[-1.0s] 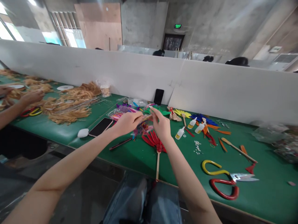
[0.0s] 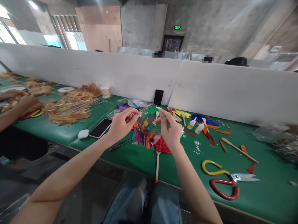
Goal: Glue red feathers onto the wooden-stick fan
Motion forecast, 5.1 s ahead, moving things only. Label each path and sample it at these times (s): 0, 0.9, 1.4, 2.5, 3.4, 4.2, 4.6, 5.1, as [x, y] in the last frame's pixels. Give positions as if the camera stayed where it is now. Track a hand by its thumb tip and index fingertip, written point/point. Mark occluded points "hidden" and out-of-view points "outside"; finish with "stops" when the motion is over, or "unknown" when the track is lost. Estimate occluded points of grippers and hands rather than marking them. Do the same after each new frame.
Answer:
clear plastic bag of colorful feathers: [146, 133] [144, 135] [135, 140] [125, 115] stops
red feather: hidden hidden hidden hidden hidden [158, 152] [170, 147] [174, 147]
left hand: [138, 116]/[138, 117] [146, 116]/[142, 118] [145, 116]/[143, 117] [125, 101]/[123, 102] [135, 128]/[133, 126] [162, 131]/[163, 129] [157, 129]/[158, 130] [159, 127]/[159, 126]
right hand: [162, 118]/[157, 110] [150, 138]/[150, 124] [148, 138]/[143, 132] [175, 139]/[168, 139] [166, 149]/[162, 149] [156, 149]/[158, 158] [168, 140]/[172, 152] [170, 136]/[170, 147]

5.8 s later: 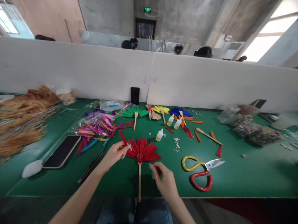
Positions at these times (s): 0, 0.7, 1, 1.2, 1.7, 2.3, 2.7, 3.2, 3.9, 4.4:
red feather: [151, 156] [149, 149] [152, 144] [152, 143] [152, 146] [148, 167] [148, 168] [147, 171] [147, 166] [147, 162]
red feather: [124, 139] [136, 162] [123, 162] [119, 164] [124, 165] [132, 159] [133, 158] [133, 158] [136, 156] [143, 149]
left hand: [131, 145]/[130, 152] [146, 161]/[144, 169] [132, 158]/[132, 166] [129, 159]/[128, 168] [135, 162]/[135, 166] [139, 159]/[133, 161] [139, 157]/[132, 160] [138, 157]/[133, 159] [139, 160]/[135, 160] [143, 159]/[141, 153]
right hand: [151, 166]/[151, 170] [146, 144]/[145, 151] [152, 138]/[150, 141] [151, 139]/[150, 140] [150, 142]/[149, 146] [142, 160]/[141, 165] [142, 159]/[142, 165] [142, 159]/[142, 162] [142, 154]/[138, 156] [142, 153]/[136, 148]

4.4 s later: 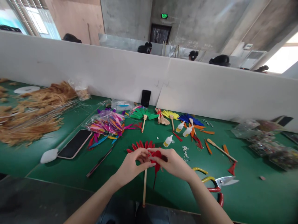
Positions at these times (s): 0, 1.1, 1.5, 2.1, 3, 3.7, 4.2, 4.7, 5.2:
red feather: [157, 168] [156, 171] [155, 173] [156, 171] [156, 175] [156, 171] [155, 173] [155, 175] [157, 171]
red feather: [153, 154] [149, 155] [149, 155] [150, 155] [145, 154] [144, 152] [145, 152] [143, 152] [139, 153]
left hand: [153, 164]/[150, 157] [154, 168]/[150, 154] [154, 168]/[150, 153] [147, 162]/[149, 155] [143, 159]/[148, 153] [141, 156]/[146, 153] [143, 156]/[147, 152] [142, 154]/[146, 151] [140, 154]/[144, 154]
right hand: [153, 157]/[146, 151] [155, 159]/[152, 163] [155, 162]/[152, 162] [155, 161]/[151, 159] [156, 163]/[153, 163] [155, 161]/[150, 158] [155, 162]/[152, 163] [155, 164]/[152, 163] [157, 159]/[152, 158]

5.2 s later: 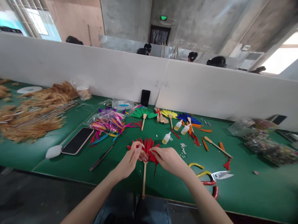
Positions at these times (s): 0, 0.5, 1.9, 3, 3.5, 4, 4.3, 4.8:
red feather: [156, 164] [154, 168] [159, 166] [162, 163] [161, 161] [162, 153] [160, 149] [157, 149]
red feather: [139, 147] [146, 152] [165, 159] [170, 156] [169, 154] [168, 149] [166, 146] [163, 145]
left hand: [140, 147]/[143, 148] [142, 151]/[145, 151] [143, 169]/[140, 172] [121, 158]/[119, 165] [125, 159]/[120, 164] [82, 193]/[72, 210] [122, 169]/[125, 163] [143, 168]/[147, 152]
right hand: [155, 153]/[151, 152] [152, 158]/[147, 157] [158, 156]/[157, 160] [163, 154]/[161, 157] [161, 152]/[160, 155] [162, 147]/[160, 149] [159, 144]/[159, 145] [157, 144]/[156, 141]

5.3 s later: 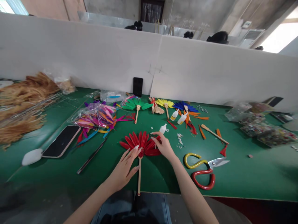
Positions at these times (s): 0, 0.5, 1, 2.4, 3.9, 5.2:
red feather: [158, 139] [159, 138] [161, 136] [136, 129] [135, 138] [138, 139]
left hand: [138, 166]/[141, 149] [137, 166]/[139, 149] [136, 161]/[138, 146] [138, 134]/[135, 138] [140, 138]/[135, 142] [140, 132]/[136, 134]
right hand: [153, 138]/[152, 135] [153, 137]/[153, 135] [158, 135]/[155, 132] [139, 172]/[143, 156] [135, 172]/[139, 153] [137, 170]/[137, 153]

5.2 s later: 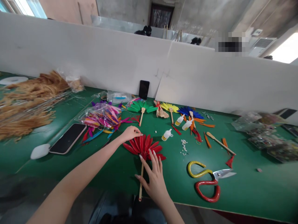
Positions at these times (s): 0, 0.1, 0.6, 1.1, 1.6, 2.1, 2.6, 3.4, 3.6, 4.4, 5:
left hand: [144, 135]/[140, 136] [145, 135]/[140, 136] [145, 134]/[141, 136] [145, 135]/[141, 136] [145, 135]/[141, 136] [143, 157]/[146, 142] unknown

